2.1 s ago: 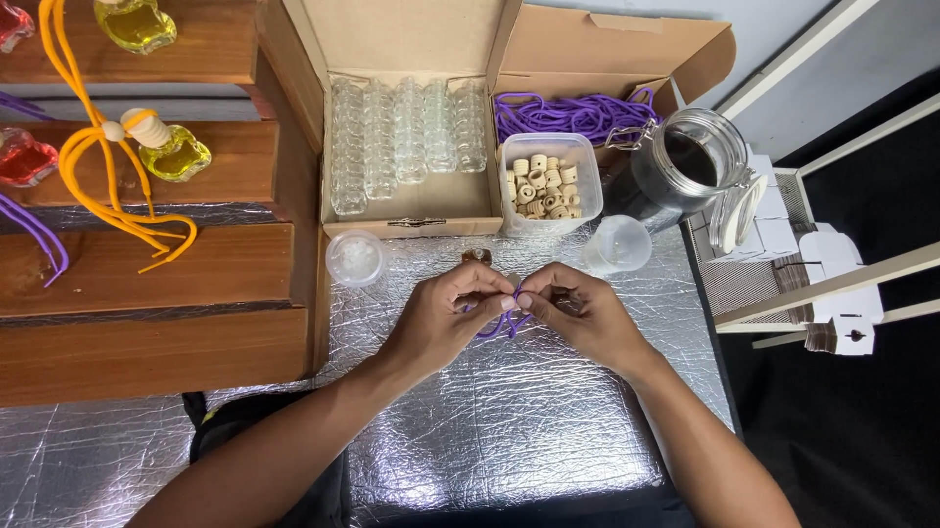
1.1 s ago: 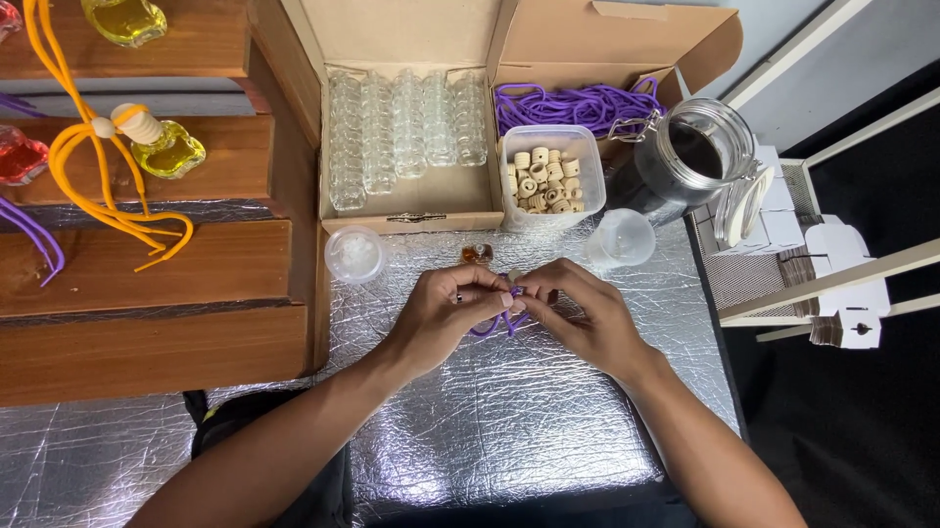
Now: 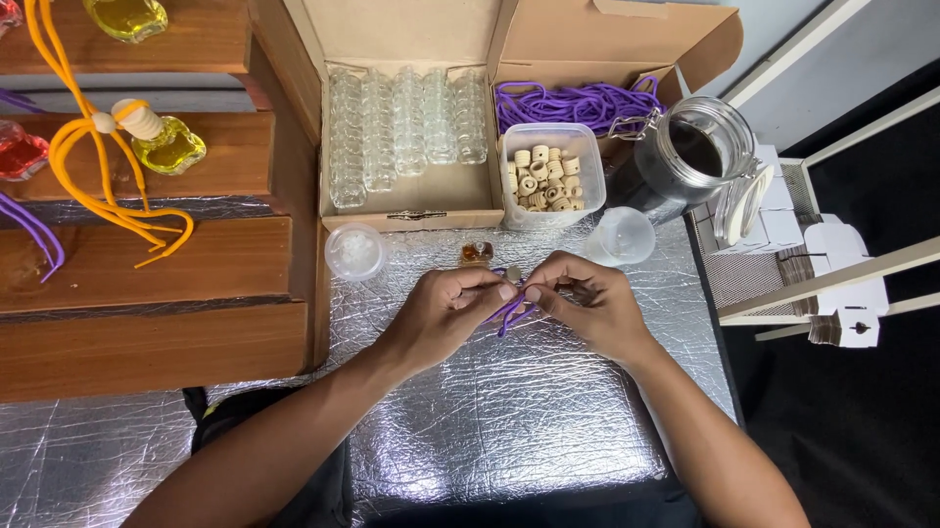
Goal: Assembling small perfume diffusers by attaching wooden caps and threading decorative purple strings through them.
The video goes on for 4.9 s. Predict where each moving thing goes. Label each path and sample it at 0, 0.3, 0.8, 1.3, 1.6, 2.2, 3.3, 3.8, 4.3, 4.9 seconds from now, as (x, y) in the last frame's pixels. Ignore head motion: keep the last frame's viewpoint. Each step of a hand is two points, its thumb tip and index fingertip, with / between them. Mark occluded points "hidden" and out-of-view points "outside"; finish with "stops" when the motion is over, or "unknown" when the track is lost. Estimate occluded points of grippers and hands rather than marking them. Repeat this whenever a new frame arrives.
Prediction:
small wooden bead: hidden hidden (523, 300) (522, 296) (523, 294) (525, 292) (543, 267) (586, 222) hidden hidden
left hand: (509, 296)/(518, 301) (506, 309)/(513, 307) (507, 308)/(512, 307) (508, 310)/(512, 312) (507, 308)/(510, 310) (508, 316)/(516, 313) (501, 302)/(510, 297) stops
right hand: (529, 294)/(524, 290) (532, 286)/(525, 280) (525, 296)/(515, 286) (524, 294)/(520, 286) (521, 292)/(518, 286) (527, 286)/(526, 284) (544, 275)/(541, 269) (591, 223)/(585, 218) (566, 185)/(562, 180) (541, 184)/(555, 182)

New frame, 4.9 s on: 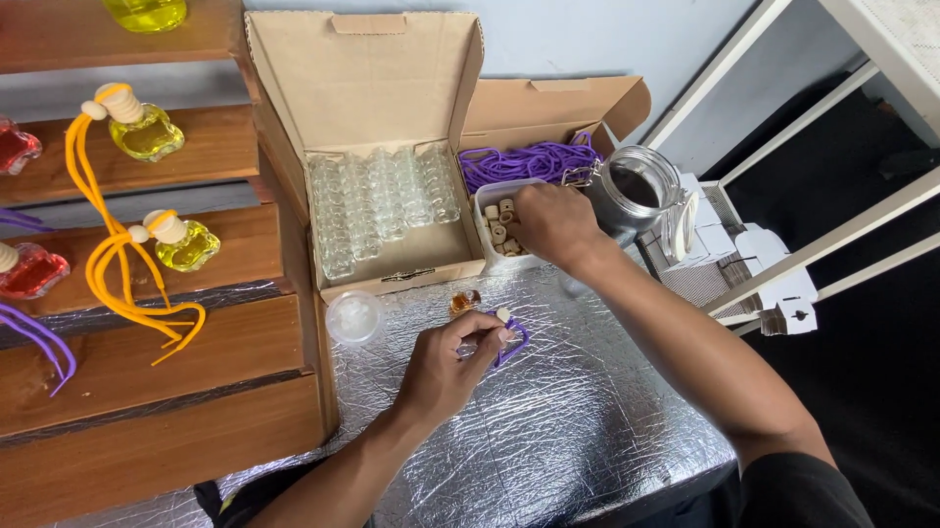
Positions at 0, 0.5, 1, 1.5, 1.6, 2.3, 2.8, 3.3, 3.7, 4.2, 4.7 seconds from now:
wooden bottle cap: (502, 314) (502, 314) (504, 313) (503, 314) (505, 310) (515, 304) stops
small wooden bead: hidden hidden hidden hidden hidden (522, 317) (524, 312) (530, 311) (535, 295) (522, 298) (515, 312)
right hand: (513, 230)/(524, 227) (511, 231)/(524, 225) (517, 226)/(523, 225) (515, 231)/(528, 233) (521, 235)/(533, 231) (531, 326)/(527, 313) (532, 331)/(523, 309) (534, 316)/(523, 298) (539, 295)/(528, 283) (532, 304)/(522, 288) (523, 318)/(512, 299)

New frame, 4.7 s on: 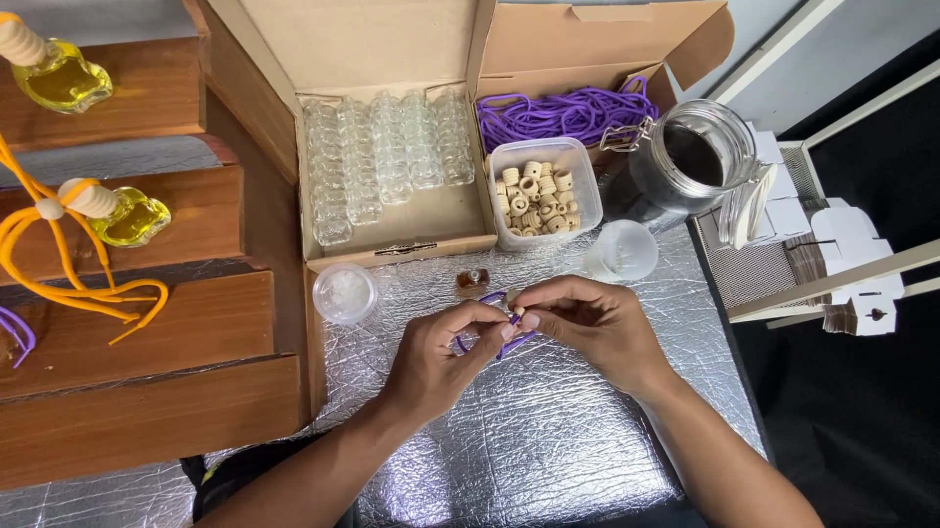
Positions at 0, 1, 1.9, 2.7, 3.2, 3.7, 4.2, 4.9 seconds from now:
purple cord: (514, 337) (510, 338) (510, 348) (539, 317) (525, 335) (521, 337) (527, 346) (531, 346)
wooden bottle cap: (513, 298) (509, 300) (512, 304) (510, 304) (506, 298) (502, 292) (503, 290) (503, 277)
small wooden bead: (519, 312) (516, 316) (517, 328) (520, 332) (522, 351) (523, 355) (531, 335) (525, 312)
left hand: (503, 334)/(509, 331) (502, 332)/(506, 333) (509, 340)/(513, 328) (507, 346)/(515, 335) (513, 344)/(533, 385) (529, 359)/(535, 376) (543, 371)/(544, 386) (549, 388)/(550, 399)
right hand: (527, 321)/(517, 297) (525, 317)/(515, 302) (523, 326)/(523, 326) (588, 288)/(582, 286) (544, 335)/(545, 332) (540, 350)/(534, 362) (534, 335)/(526, 358) (532, 313)/(527, 332)

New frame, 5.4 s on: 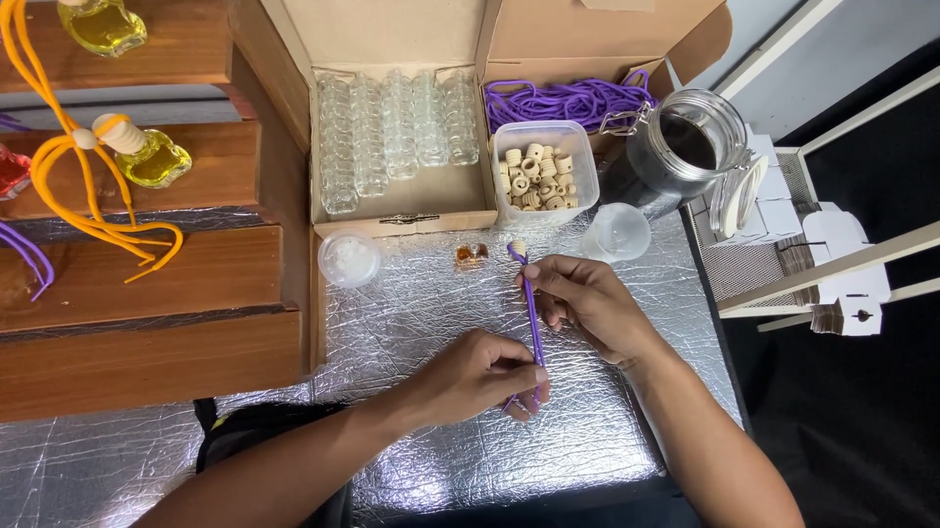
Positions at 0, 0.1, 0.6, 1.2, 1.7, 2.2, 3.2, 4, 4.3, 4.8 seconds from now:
purple cord: (533, 320) (533, 316) (511, 316) (517, 325) (519, 330) (507, 319) (512, 305) (521, 302) (524, 302) (532, 302)
wooden bottle cap: (519, 248) (518, 246) (502, 260) (503, 261) (507, 261) (495, 275) (520, 241) (538, 237) (541, 237) (546, 238)
small wooden bead: (524, 270) (524, 269) (508, 288) (511, 284) (513, 281) (504, 298) (521, 262) (531, 259) (534, 259) (540, 256)
left hand: (547, 381)/(547, 393) (538, 360)/(540, 367) (519, 316)/(512, 310) (520, 316)/(525, 328) (520, 318)/(527, 330) (495, 285)/(499, 272) (523, 314)/(523, 318) (521, 309)/(529, 318) (515, 318)/(528, 324) (519, 330)/(529, 334)
right hand: (527, 266)/(520, 283) (527, 268)/(519, 282) (498, 291)/(488, 299) (510, 283)/(504, 303) (512, 281)/(507, 300) (504, 299)/(499, 298) (513, 263)/(502, 280) (532, 261)/(524, 272) (537, 260)/(527, 272) (545, 255)/(534, 268)

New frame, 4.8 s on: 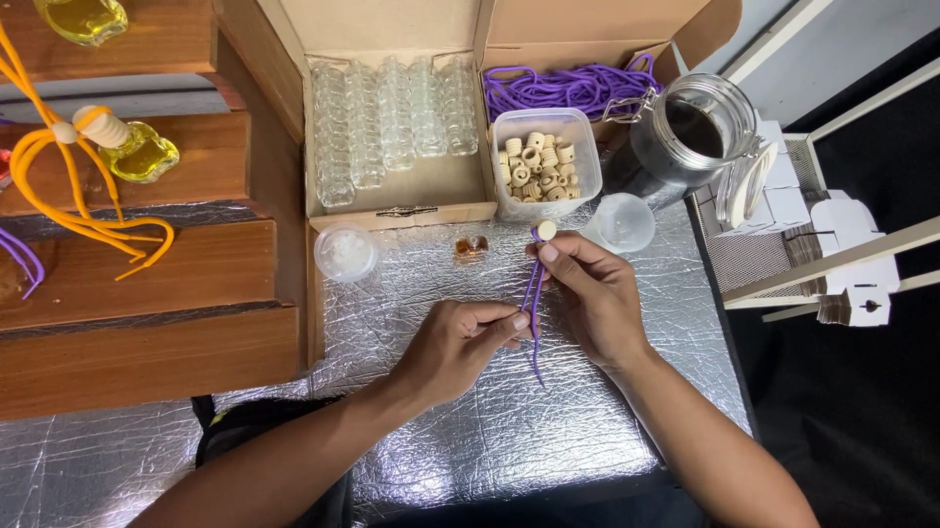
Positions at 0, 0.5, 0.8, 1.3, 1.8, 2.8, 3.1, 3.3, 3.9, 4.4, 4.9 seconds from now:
purple cord: (532, 296) (527, 298) (529, 301) (527, 302) (530, 303) (529, 304) (534, 304) (535, 303) (511, 320) (514, 314) (502, 325)
wooden bottle cap: (546, 230) (535, 235) (547, 229) (549, 229) (552, 228) (547, 231) (556, 232) (559, 232) (520, 247) (532, 236) (526, 250)
left hand: (519, 325)/(529, 328) (532, 325)/(534, 323) (532, 335)/(530, 340) (527, 332)/(530, 338) (521, 324)/(530, 340) (527, 330)/(530, 332) (527, 334)/(533, 332) (528, 336)/(533, 336) (527, 309)/(528, 309) (522, 310)/(528, 323) (518, 296)/(521, 293)
right hand: (545, 248)/(534, 261) (529, 258)/(519, 273) (543, 248)/(533, 266) (544, 246)/(533, 262) (546, 245)/(538, 269) (542, 247)/(535, 272) (548, 244)/(539, 269) (553, 244)/(546, 271) (515, 265)/(507, 281) (523, 257)/(513, 262) (512, 274)/(509, 272)

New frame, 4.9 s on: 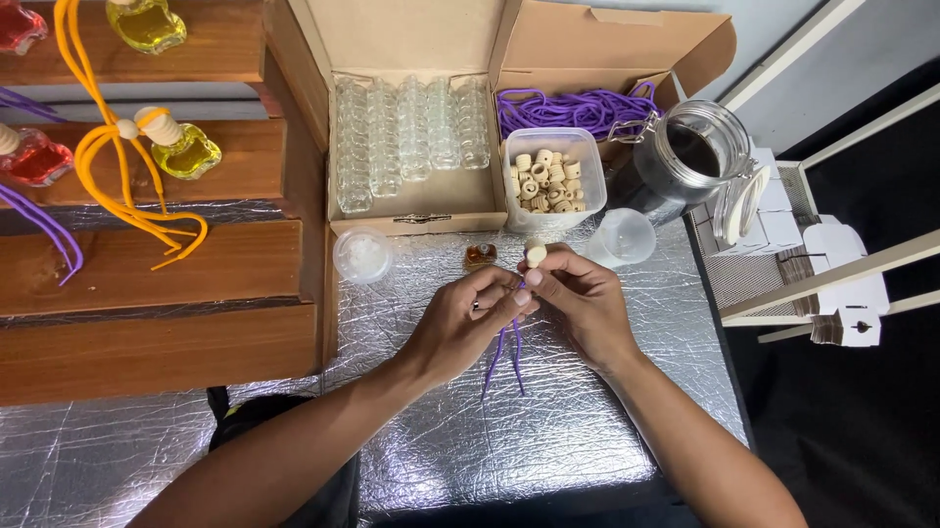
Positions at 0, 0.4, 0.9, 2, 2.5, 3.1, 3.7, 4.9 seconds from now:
purple cord: (513, 326) (484, 335) (505, 266) (529, 234) (574, 235) (522, 238) (509, 251) (512, 253)
wooden bottle cap: (536, 255) (526, 258) (544, 263) (603, 233) (624, 236) (556, 252) (530, 264) (536, 273)
small wooden bead: hidden (522, 273) (532, 264) (593, 223) (619, 222) (543, 244) (519, 262) (525, 270)
small glass bottle of amber perfume: (480, 255) (480, 255) hidden (471, 255) (459, 227) (520, 285) (516, 288) (515, 294)
left hand: (529, 296)/(531, 296) (519, 293)/(525, 303) (484, 266)/(496, 257) (467, 279)/(473, 241) (451, 252)/(439, 232) (509, 297)/(509, 270) (512, 297)/(519, 273) (501, 280)/(525, 285)
right hand: (522, 278)/(519, 276) (520, 298)/(522, 249) (544, 278)/(535, 247) (597, 239)/(615, 234) (617, 234)/(636, 237) (559, 257)/(567, 241) (538, 271)/(533, 249) (546, 278)/(537, 250)

